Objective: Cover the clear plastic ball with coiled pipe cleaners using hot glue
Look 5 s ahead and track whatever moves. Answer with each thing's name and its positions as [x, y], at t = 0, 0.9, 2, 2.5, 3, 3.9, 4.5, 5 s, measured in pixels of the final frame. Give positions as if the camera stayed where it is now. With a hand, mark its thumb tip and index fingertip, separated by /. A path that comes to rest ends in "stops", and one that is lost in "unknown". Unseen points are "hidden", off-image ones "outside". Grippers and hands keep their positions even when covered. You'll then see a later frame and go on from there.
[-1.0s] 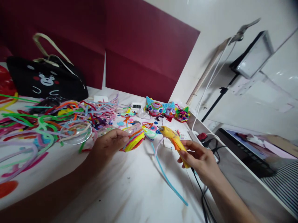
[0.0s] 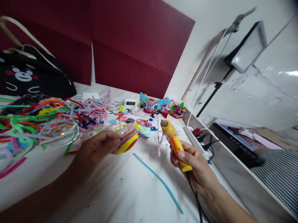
plastic ball with coiled pipe cleaners: [126, 139] [132, 147] [132, 144] [132, 144] [132, 144] [131, 145] stops
yellow hot glue gun: [174, 141] [174, 149] [169, 158] [168, 165] [168, 166] [169, 167] [167, 170] [167, 170]
lilac pipe cleaner: [161, 144] [148, 154] [142, 163] [141, 164] [141, 164] [142, 162] hidden hidden
left hand: [120, 139]/[120, 141] [126, 149]/[127, 149] [128, 151]/[128, 152] [127, 151]/[128, 152] [127, 150]/[128, 153] [127, 151]/[127, 152] [127, 151]/[126, 154] [125, 152]/[123, 154]
right hand: [177, 153]/[172, 150] [168, 164]/[173, 150] [167, 175]/[171, 155] [169, 179]/[166, 165] [170, 176]/[165, 166] [170, 178]/[168, 165] [168, 181]/[167, 168] [167, 180]/[167, 167]

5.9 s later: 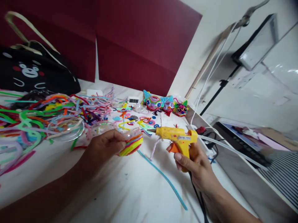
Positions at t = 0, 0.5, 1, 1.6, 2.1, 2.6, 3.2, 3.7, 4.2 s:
plastic ball with coiled pipe cleaners: [131, 142] [132, 145] [133, 145] [132, 146] [130, 148] [132, 146] [131, 150] [131, 147] [130, 150]
left hand: [126, 142]/[124, 145] [128, 139]/[126, 145] [134, 141]/[128, 146] [132, 142]/[124, 147] [126, 143]/[121, 147] [131, 138]/[125, 143] [128, 142]/[120, 147] [128, 136]/[128, 137] [125, 135]/[129, 137]
right hand: [175, 153]/[177, 143] [178, 147]/[180, 138] [176, 148]/[179, 143] stops

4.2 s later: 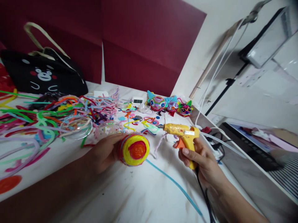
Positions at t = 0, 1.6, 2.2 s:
plastic ball with coiled pipe cleaners: [135, 149] [125, 158] [125, 158]
lilac pipe cleaner: [159, 144] [155, 145] [152, 171]
left hand: [130, 134]/[134, 136] [125, 136]/[121, 145] [160, 146]/[158, 156]
right hand: [182, 148]/[183, 142] [179, 150]/[180, 145] [183, 154]/[182, 148]

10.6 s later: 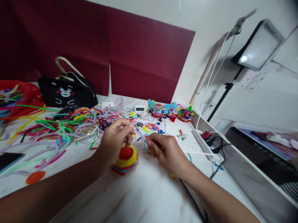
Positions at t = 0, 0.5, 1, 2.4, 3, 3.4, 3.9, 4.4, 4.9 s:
plastic ball with coiled pipe cleaners: [125, 160] [125, 160] [125, 160] [124, 160] [127, 142] [133, 140] [145, 137] [154, 137] [153, 142]
lilac pipe cleaner: [140, 131] [141, 131] [145, 134] [138, 141] [152, 128] [158, 120] [176, 117] [184, 115] [172, 116]
left hand: [137, 125]/[130, 130] [130, 122]/[125, 127] [127, 118]/[123, 124] [121, 172]/[121, 148] [122, 153]/[121, 133] [121, 150]/[124, 136] [135, 148]/[133, 132] [142, 151]/[137, 134] [150, 136]/[149, 139]
right hand: [148, 142]/[149, 150] [151, 138]/[152, 145] [154, 139]/[154, 145] [135, 150]/[139, 157] [148, 131]/[146, 138] [153, 127]/[150, 132] [168, 124]/[163, 130] [176, 124]/[170, 128] [167, 127]/[162, 131]

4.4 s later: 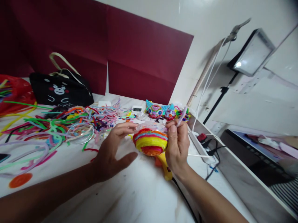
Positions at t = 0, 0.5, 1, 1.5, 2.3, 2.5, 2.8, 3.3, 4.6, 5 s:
plastic ball with coiled pipe cleaners: [150, 139] [149, 144] [145, 137] [143, 137] [140, 135] [137, 134] [132, 133] [136, 139] [141, 143] [141, 143]
yellow hot glue gun: [163, 162] [163, 162] [163, 162] [163, 162] [159, 156] [159, 155] [167, 151] [186, 132] [169, 161] [168, 162]
lilac pipe cleaner: [182, 117] [169, 117] [163, 119] [133, 190] [143, 185] stops
left hand: [138, 153]/[133, 135] [146, 138]/[146, 141] [142, 135]/[143, 139] [142, 137]/[143, 138] [140, 132]/[138, 133] [138, 131]/[135, 133] [133, 130]/[131, 132] [136, 135]/[134, 137] [140, 146]/[141, 148] [140, 147]/[141, 150]
right hand: [173, 126]/[167, 130] [164, 128]/[159, 133] [167, 129]/[163, 130] [141, 189]/[136, 191] [160, 167]/[165, 165] [163, 165]/[166, 163] [176, 163]/[175, 156] [183, 142]/[188, 144] [168, 174]/[165, 166] [167, 174]/[165, 164]

